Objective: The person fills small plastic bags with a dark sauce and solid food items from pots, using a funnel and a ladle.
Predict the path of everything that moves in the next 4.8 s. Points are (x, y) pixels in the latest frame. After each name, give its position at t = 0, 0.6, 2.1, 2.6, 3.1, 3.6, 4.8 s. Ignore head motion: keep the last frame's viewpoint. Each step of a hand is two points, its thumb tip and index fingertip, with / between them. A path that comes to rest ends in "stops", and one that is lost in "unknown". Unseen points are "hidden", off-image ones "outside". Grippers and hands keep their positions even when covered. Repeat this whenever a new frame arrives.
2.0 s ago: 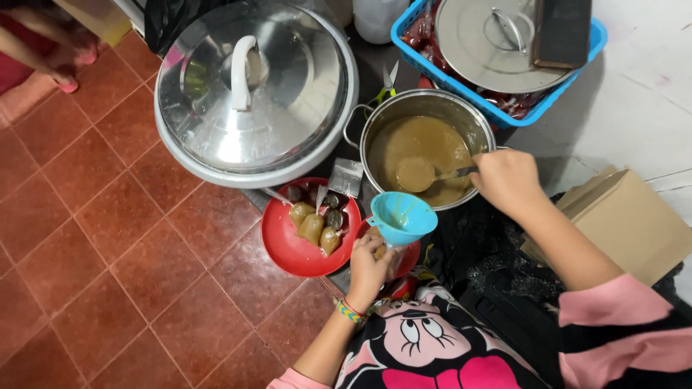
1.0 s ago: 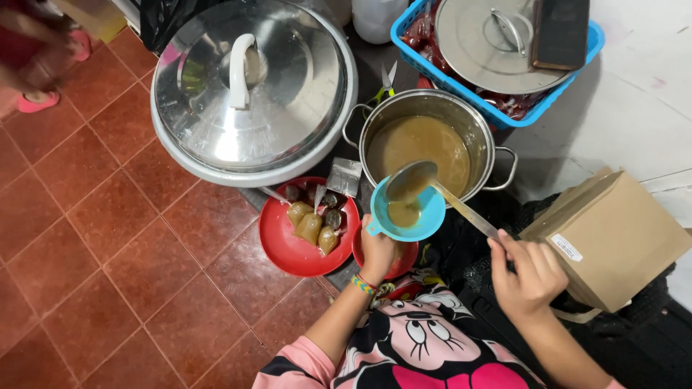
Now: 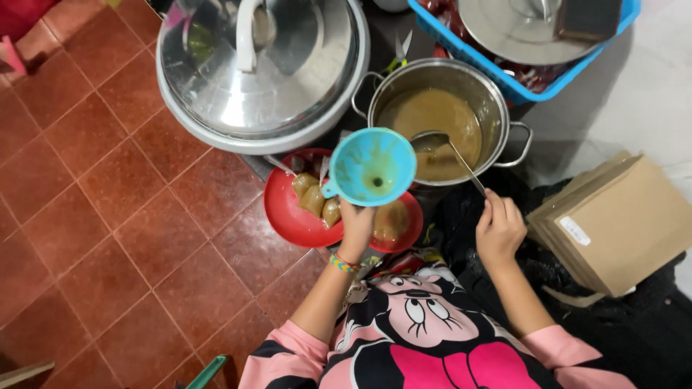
blue plastic funnel: (373, 168) (320, 217) (360, 220) (375, 208) (355, 238) stops
metal ladle: (452, 152) (411, 215) hidden hidden hidden hidden hidden
small clear plastic sauce bag: hidden hidden (317, 258) (316, 273) (314, 292) (322, 266) (310, 283)
left hand: (380, 195)/(364, 172) (340, 229)/(320, 211) (318, 260)/(317, 256) (315, 273)/(315, 271) (313, 293)/(312, 281) (284, 317)/(286, 283) (302, 301)/(314, 300)
right hand: (489, 200)/(488, 193) (454, 232)/(451, 225) (396, 213)/(392, 208) (395, 203)/(393, 184) unknown

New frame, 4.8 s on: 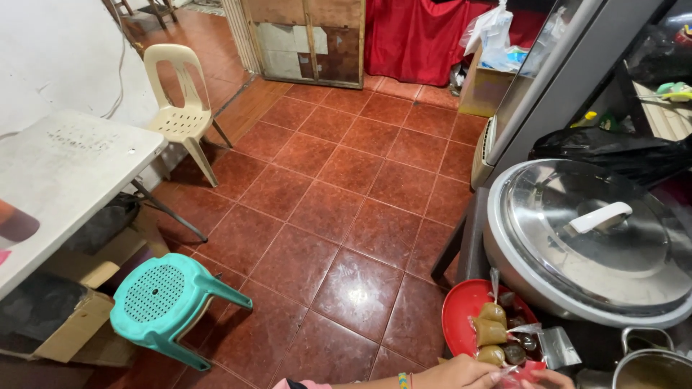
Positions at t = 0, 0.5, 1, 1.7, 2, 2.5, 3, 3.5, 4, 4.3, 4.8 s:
small clear plastic sauce bag: (515, 377) outside outside outside outside outside outside outside outside (516, 361) (538, 373)
left hand: (500, 377)/(492, 388) (501, 378)/outside outside outside outside outside outside outside outside (527, 374)/(534, 380) outside

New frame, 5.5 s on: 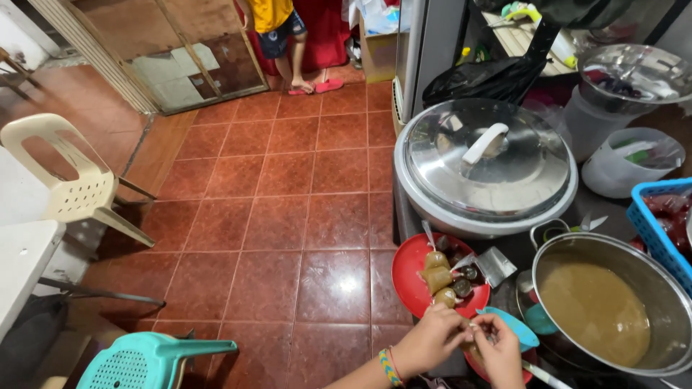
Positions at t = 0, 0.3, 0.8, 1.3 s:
small clear plastic sauce bag: (471, 344) (469, 343) (463, 322) (437, 278)
left hand: (469, 335)/(466, 335) (469, 335)/(463, 335) (481, 358)/(471, 361) (416, 364)/(420, 334)
right hand: (473, 326)/(472, 323) (469, 349)/(462, 333) (461, 338)/(463, 344) (439, 285)/(438, 283)

